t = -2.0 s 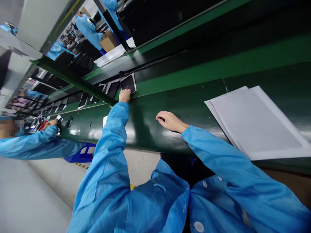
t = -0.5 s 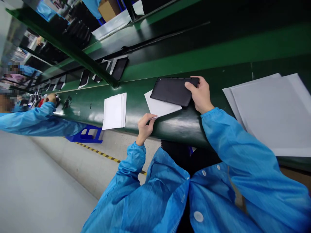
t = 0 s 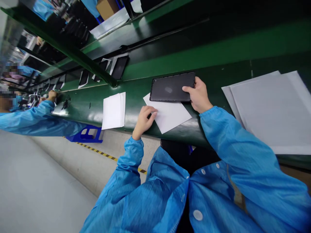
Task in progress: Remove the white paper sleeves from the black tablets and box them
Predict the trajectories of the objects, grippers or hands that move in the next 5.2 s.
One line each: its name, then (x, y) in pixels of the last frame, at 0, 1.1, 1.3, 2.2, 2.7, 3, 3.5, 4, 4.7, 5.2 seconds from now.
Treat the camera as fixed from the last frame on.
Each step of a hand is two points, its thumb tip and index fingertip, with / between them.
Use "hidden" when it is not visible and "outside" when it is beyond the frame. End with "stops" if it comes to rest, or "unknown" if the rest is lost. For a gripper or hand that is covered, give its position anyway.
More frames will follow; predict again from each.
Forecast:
black tablet: (172, 87) (171, 77) (171, 78) (172, 79) (176, 82) (171, 88) (170, 90) (173, 91) hidden hidden
white paper sleeve: (169, 115) (116, 78) (136, 103) (136, 104) (137, 106) (137, 102) (134, 98) (149, 93) (160, 90) (266, 104)
left hand: (155, 113)/(157, 113) (135, 108)/(133, 104) (143, 113)/(143, 110) (152, 104)/(153, 106) (146, 99)/(146, 101) (146, 94)/(147, 97) (145, 91)/(147, 93) (162, 92)/(163, 95) (157, 101)/(162, 89) (242, 111)/(272, 109)
right hand: (180, 85)/(183, 80) (188, 79)/(187, 73) (189, 79)/(187, 73) (189, 79)/(188, 75) (188, 79)/(189, 77) (183, 83)/(185, 82) (182, 86)/(182, 82) (172, 91)/(171, 89) (173, 89)/(172, 92) (168, 102)/(165, 104)

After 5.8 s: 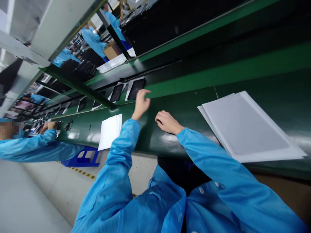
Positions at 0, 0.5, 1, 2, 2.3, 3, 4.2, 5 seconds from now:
black tablet: (137, 89) (137, 89) (139, 94) (147, 112) (146, 116) (149, 114) (149, 119) hidden
white paper sleeve: (130, 89) (132, 88) (137, 97) (152, 123) (128, 120) (123, 130) (128, 124) (145, 121)
left hand: (148, 101)/(152, 94) (132, 96)/(125, 97) unknown
right hand: (158, 122)/(156, 124) (158, 121)/(156, 123) (157, 119)/(156, 120) (166, 109)/(167, 109) (165, 109)/(166, 108) (169, 106)/(167, 104) (162, 111)/(163, 110) (154, 127)/(158, 116)

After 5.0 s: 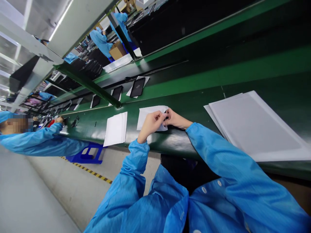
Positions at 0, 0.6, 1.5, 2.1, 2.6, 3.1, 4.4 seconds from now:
white paper sleeve: (152, 118) (152, 117) (247, 117) (253, 121) stops
black tablet: (138, 87) (138, 87) (138, 87) (138, 87) (138, 87) hidden (166, 101)
white paper sleeve: (145, 82) (145, 82) (145, 82) (145, 82) (141, 86) hidden (150, 122)
left hand: (167, 113)/(161, 122) (145, 129)/(153, 118) (220, 117)/(236, 117) (159, 94)/(162, 89) (141, 90)/(136, 88) unknown
right hand: (160, 125)/(164, 114) (163, 106)/(168, 110) (166, 115)/(165, 115) (165, 116)/(163, 118) (166, 115)/(165, 116) (167, 112)/(166, 113) (183, 96)/(176, 100)

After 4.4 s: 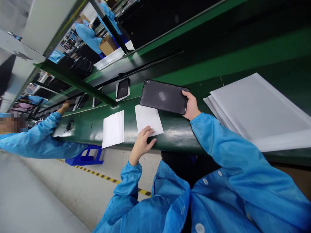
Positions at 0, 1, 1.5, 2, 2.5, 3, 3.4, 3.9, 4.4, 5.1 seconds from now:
black tablet: (164, 96) (170, 142) (159, 138) (157, 132) (156, 113) (159, 109) (163, 102) (164, 104) (161, 112) (176, 108)
white paper sleeve: (148, 120) (170, 151) (170, 151) (170, 151) (166, 142) (158, 133) (134, 120) (134, 125) (136, 115) (154, 111)
left hand: (154, 138)/(153, 130) (180, 165)/(186, 143) unknown
right hand: (181, 89)/(174, 95) (158, 111)/(162, 115) (163, 103)/(164, 109) (162, 115)/(165, 113) (171, 99)/(171, 100) (172, 99)/(174, 99) (176, 94)/(176, 96) (175, 96)/(177, 97) (167, 103)/(171, 102) (158, 105)/(166, 109)

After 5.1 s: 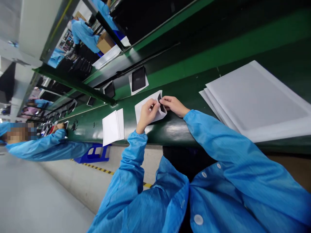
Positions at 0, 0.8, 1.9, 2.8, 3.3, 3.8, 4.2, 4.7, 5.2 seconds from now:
white paper sleeve: (150, 108) (265, 94) (256, 100) stops
black tablet: (138, 79) (138, 79) (146, 72) (153, 96) (157, 88) (154, 95) (144, 104) (151, 100) (151, 98)
white paper sleeve: (134, 90) (134, 90) (139, 76) (146, 105) (131, 121) (147, 122) (150, 127) (139, 119) (131, 117)
left hand: (160, 105)/(156, 108) (230, 96)/(249, 94) (145, 87)/(148, 86) (148, 115)/(152, 117) (120, 124)/(120, 125) (131, 119)/(129, 116) (139, 112)/(140, 108) (160, 131)/(160, 128) (146, 118)/(145, 123)

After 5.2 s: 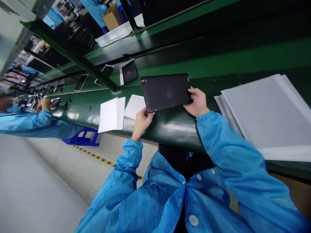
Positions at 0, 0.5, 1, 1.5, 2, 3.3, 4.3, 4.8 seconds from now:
white paper sleeve: (136, 107) (134, 108) (142, 97) (140, 90) (159, 95) (282, 118) stops
black tablet: (129, 72) (129, 72) (129, 72) (129, 72) (129, 72) (129, 72) (149, 66) (175, 81)
white paper sleeve: (121, 74) (121, 74) (121, 74) (121, 74) (121, 74) (121, 74) (139, 62) (156, 81)
left hand: (151, 112)/(149, 116) (146, 102)/(145, 107) (157, 99)/(154, 104) (157, 93)/(155, 97) (173, 93)/(169, 97) (181, 87)/(192, 78) (142, 80)/(148, 79) (171, 98)/(177, 96)
right hand: (187, 88)/(183, 87) (186, 87)/(184, 88) (179, 91)/(180, 91) (174, 96)/(177, 90) (165, 103)/(169, 106) (176, 87)/(180, 93) (176, 89)/(178, 94) (179, 89)/(181, 87)

